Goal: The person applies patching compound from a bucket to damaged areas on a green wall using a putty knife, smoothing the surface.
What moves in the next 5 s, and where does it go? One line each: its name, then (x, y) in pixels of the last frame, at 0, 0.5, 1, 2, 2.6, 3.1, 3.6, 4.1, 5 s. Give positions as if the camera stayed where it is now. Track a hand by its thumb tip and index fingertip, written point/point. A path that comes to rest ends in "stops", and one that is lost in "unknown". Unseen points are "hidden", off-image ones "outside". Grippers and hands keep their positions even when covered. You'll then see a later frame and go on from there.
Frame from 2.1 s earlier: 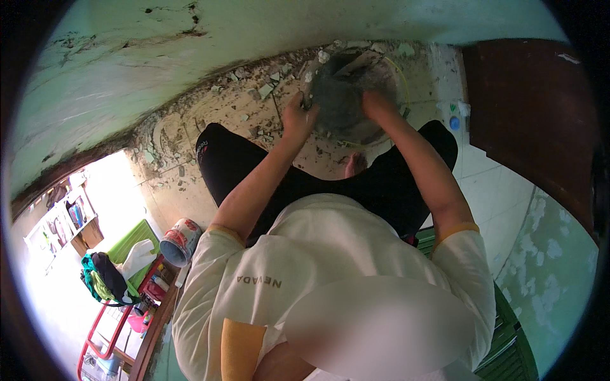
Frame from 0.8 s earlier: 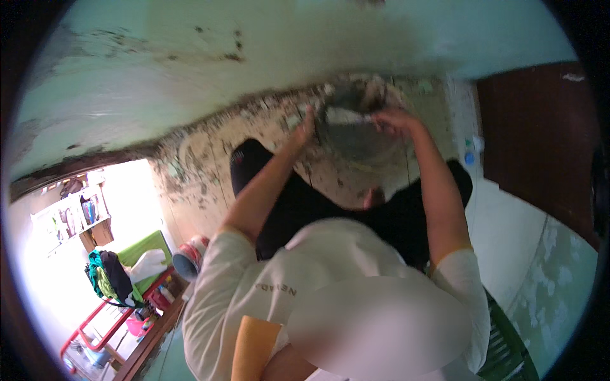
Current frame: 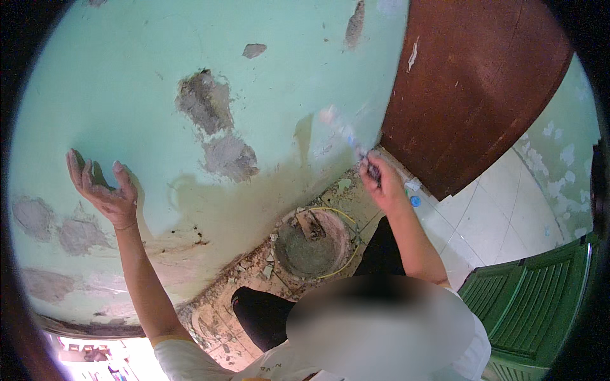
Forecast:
putty knife with black handle: (353, 143) (379, 58) (350, 43) (345, 43) (343, 49) (344, 50) (346, 50) (350, 52) (352, 117)
left hand: (111, 159)/(90, 156) (114, 155)/(95, 151) (116, 155)/(97, 150) (115, 155)/(101, 150) (114, 154)/(101, 151) (115, 154)/(101, 150) (115, 155)/(102, 150) (114, 155)/(102, 150) (122, 143)/(108, 140)
right hand: (372, 155)/(367, 160) (383, 75)/(380, 69) (337, 64)/(352, 55) (330, 64)/(348, 53) (331, 70)/(347, 58) (332, 73)/(347, 61) (333, 74)/(349, 62) (343, 74)/(354, 64) (353, 139)/(359, 123)

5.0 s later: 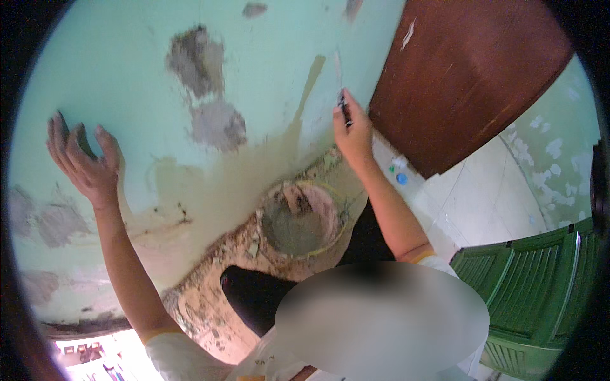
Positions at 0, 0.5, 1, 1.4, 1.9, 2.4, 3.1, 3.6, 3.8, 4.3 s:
putty knife with black handle: (340, 88) (306, 218) hidden hidden hidden (313, 238) stops
small white and red paint bucket: hidden outside outside outside outside (197, 377) (291, 200) (357, 179) (365, 180) (365, 176)
right hand: (340, 110)/(346, 95) (317, 217)/(317, 211) (303, 236)/(305, 230) (297, 255)/(296, 245) (299, 254)/(298, 246) (267, 230)/(266, 223) (301, 180)/(296, 179) (328, 172)/(327, 170) (329, 171)/(329, 170) (341, 156)/(334, 159)

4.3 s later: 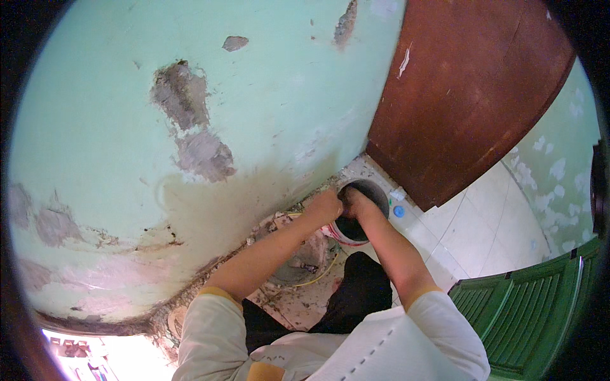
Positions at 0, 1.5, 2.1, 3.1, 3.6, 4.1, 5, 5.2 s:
small white and red paint bucket: (358, 212) (360, 203) (372, 219) (353, 210) (359, 217) (365, 214) (362, 221) (356, 222)
left hand: (338, 202)/(331, 197) (340, 200)/(332, 194) (352, 209)/(349, 203) (338, 209)/(331, 202) (339, 213)/(332, 203) (350, 214)/(345, 205) (347, 217)/(340, 210) (346, 223)/(339, 217)
right hand: (337, 192)/(331, 194) (333, 193)/(333, 193) (342, 206)/(342, 208) (382, 33)/(380, 28) (340, 235)/(339, 236) (347, 229)/(347, 229) (460, 106)/(456, 97) (394, 71)/(391, 63)

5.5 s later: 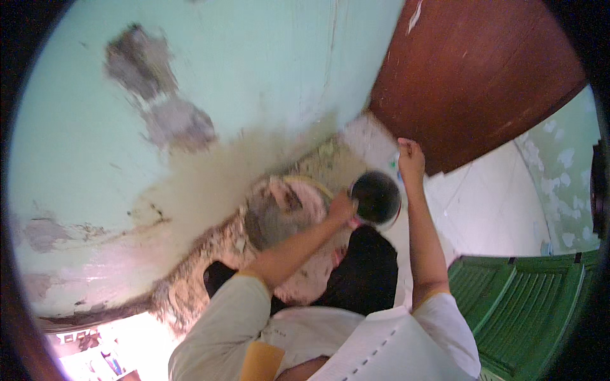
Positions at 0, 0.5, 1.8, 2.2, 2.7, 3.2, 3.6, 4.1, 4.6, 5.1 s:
putty knife with black handle: (299, 238) (299, 238) (292, 230) (288, 223) (347, 158) (344, 166) (341, 169) (335, 164) (330, 160) (345, 155)
small white and red paint bucket: (375, 200) (387, 213) (383, 207) stops
left hand: (356, 201)/(346, 194) (373, 217)/(364, 207) (224, 222)/(223, 223) (223, 229)/(224, 231) (221, 236)/(221, 237) (222, 233)/(222, 235) (223, 233)/(222, 234) (223, 233)/(222, 233) (223, 233)/(222, 233) (226, 231)/(221, 228)
right hand: (400, 143)/(402, 142) (408, 201)/(410, 196) (306, 235)/(298, 229) (298, 222)/(297, 218) (352, 161)/(353, 157) (352, 168)/(354, 165) (346, 168)/(349, 165) (338, 164)/(341, 160) (334, 165)/(339, 161) (352, 161)/(355, 164)

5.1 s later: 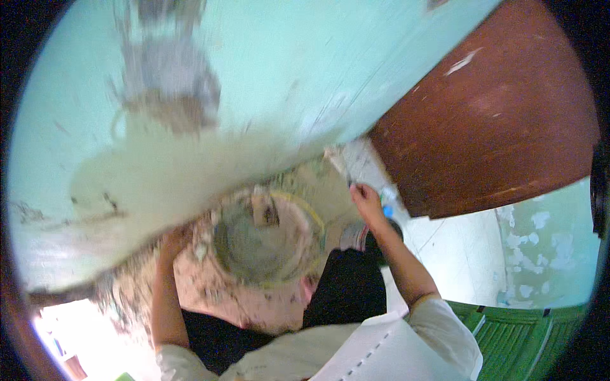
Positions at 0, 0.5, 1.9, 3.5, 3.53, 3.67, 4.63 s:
putty knife with black handle: (347, 178) (459, 74) (444, 40) (348, 170) (345, 173) (335, 185) (329, 184)
left hand: (189, 227)/(183, 221) (200, 225)/(199, 230) (203, 228)/(199, 226) (185, 239)/(183, 236) (186, 239)/(183, 235) (189, 238)/(186, 235) (188, 248)/(185, 244)
right hand: (352, 187)/(353, 190) (461, 94)/(454, 94) (424, 62)/(443, 50) (356, 176)/(352, 176) (352, 180)/(348, 181) (341, 188)/(338, 192) (333, 189)/(332, 194)

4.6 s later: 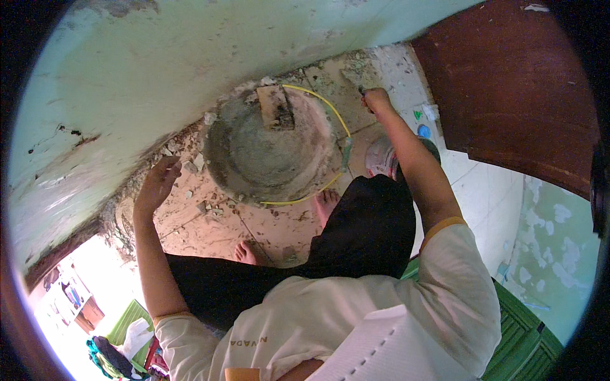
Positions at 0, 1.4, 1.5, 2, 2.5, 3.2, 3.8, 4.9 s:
putty knife with black handle: (359, 88) (346, 81) (352, 81) (305, 118) (264, 142) (270, 145) (270, 141) hidden
left hand: (179, 165)/(178, 160) (182, 166)/(179, 159) (182, 165)/(181, 157) (206, 158)/(206, 156) (209, 156)/(207, 154) (210, 154)/(210, 147) (215, 158)/(216, 153) unknown
right hand: (364, 93)/(362, 99) (352, 90)/(353, 85) (361, 90)/(361, 85) (325, 113)/(325, 104) (271, 140)/(273, 133) (274, 141)/(274, 135) (286, 137)/(284, 131) unknown

